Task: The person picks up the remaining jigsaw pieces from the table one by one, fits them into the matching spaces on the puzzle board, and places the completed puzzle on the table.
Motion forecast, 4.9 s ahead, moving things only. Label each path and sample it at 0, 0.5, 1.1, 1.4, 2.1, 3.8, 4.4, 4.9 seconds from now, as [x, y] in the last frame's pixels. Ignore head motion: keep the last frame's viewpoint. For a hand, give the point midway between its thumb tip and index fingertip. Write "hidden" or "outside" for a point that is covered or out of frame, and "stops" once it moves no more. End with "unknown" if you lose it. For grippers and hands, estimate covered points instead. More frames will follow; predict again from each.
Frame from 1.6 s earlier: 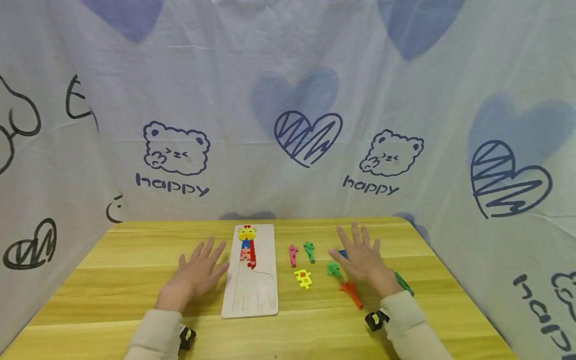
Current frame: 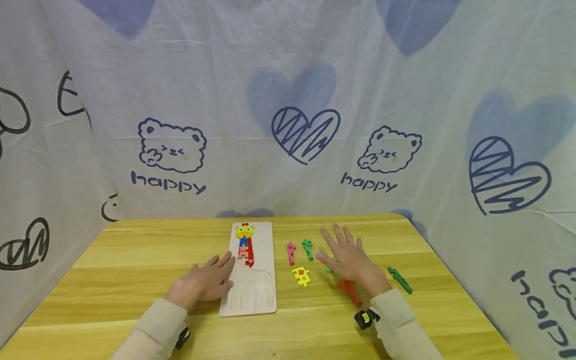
small light green jigsaw piece: [328, 270] [328, 270] [328, 270] [328, 270] hidden [331, 265] [328, 267] [316, 261]
right hand: [316, 237] [315, 238] [314, 244] [310, 252] [302, 263] [323, 262] [322, 263] [311, 257]

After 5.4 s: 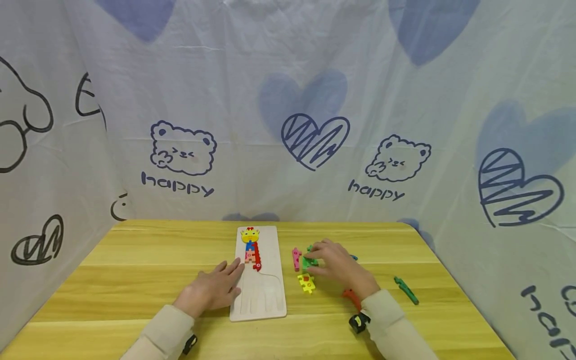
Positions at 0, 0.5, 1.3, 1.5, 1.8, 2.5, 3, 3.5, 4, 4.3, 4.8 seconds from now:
small light green jigsaw piece: [309, 263] [294, 261] [271, 262] [265, 264] [260, 265] [253, 267] [251, 267] stops
right hand: [302, 259] [289, 257] [268, 258] [263, 260] [257, 262] [250, 264] stops

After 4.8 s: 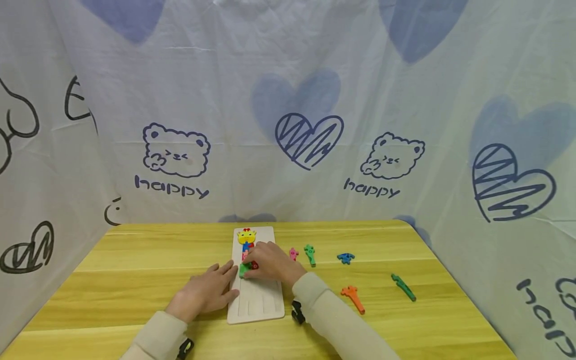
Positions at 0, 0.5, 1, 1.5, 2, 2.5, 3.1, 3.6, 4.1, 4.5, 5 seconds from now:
right hand: [243, 267] [245, 266] [246, 266] [248, 267] [263, 265] [280, 265] [292, 276] [296, 281] [298, 278] stops

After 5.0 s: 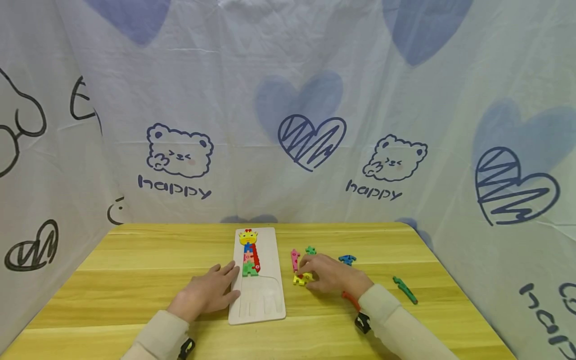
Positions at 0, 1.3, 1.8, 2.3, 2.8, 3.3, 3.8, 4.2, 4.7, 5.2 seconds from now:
yellow jigsaw piece with red spot: [302, 279] [278, 276] [270, 279] [266, 279] [259, 279] [254, 280] stops
right hand: [297, 276] [274, 273] [267, 276] [263, 277] [256, 278] [251, 279] stops

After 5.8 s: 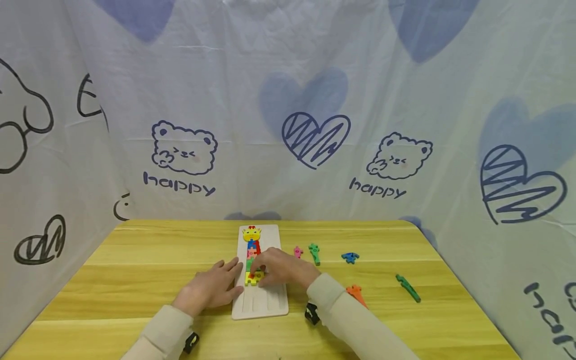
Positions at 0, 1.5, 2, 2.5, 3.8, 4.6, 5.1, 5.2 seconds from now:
right hand: [253, 275] [252, 273] [252, 270] [252, 272] [254, 275] [284, 259] [316, 255] [321, 255]

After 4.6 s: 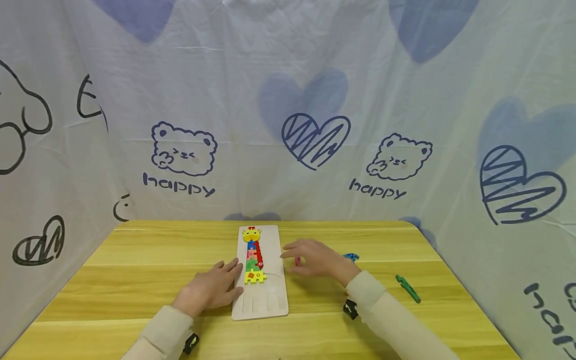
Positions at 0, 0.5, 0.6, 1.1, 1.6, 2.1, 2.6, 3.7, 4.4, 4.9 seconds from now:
blue jigsaw piece: [352, 257] [351, 258] [351, 258] [350, 258] [350, 259] [350, 258] [343, 254] [311, 261] [293, 263] [281, 268]
right hand: [284, 260] [316, 256] [321, 255] [341, 254] [343, 254] [342, 255] [334, 253] [304, 259] [287, 262] [276, 268]

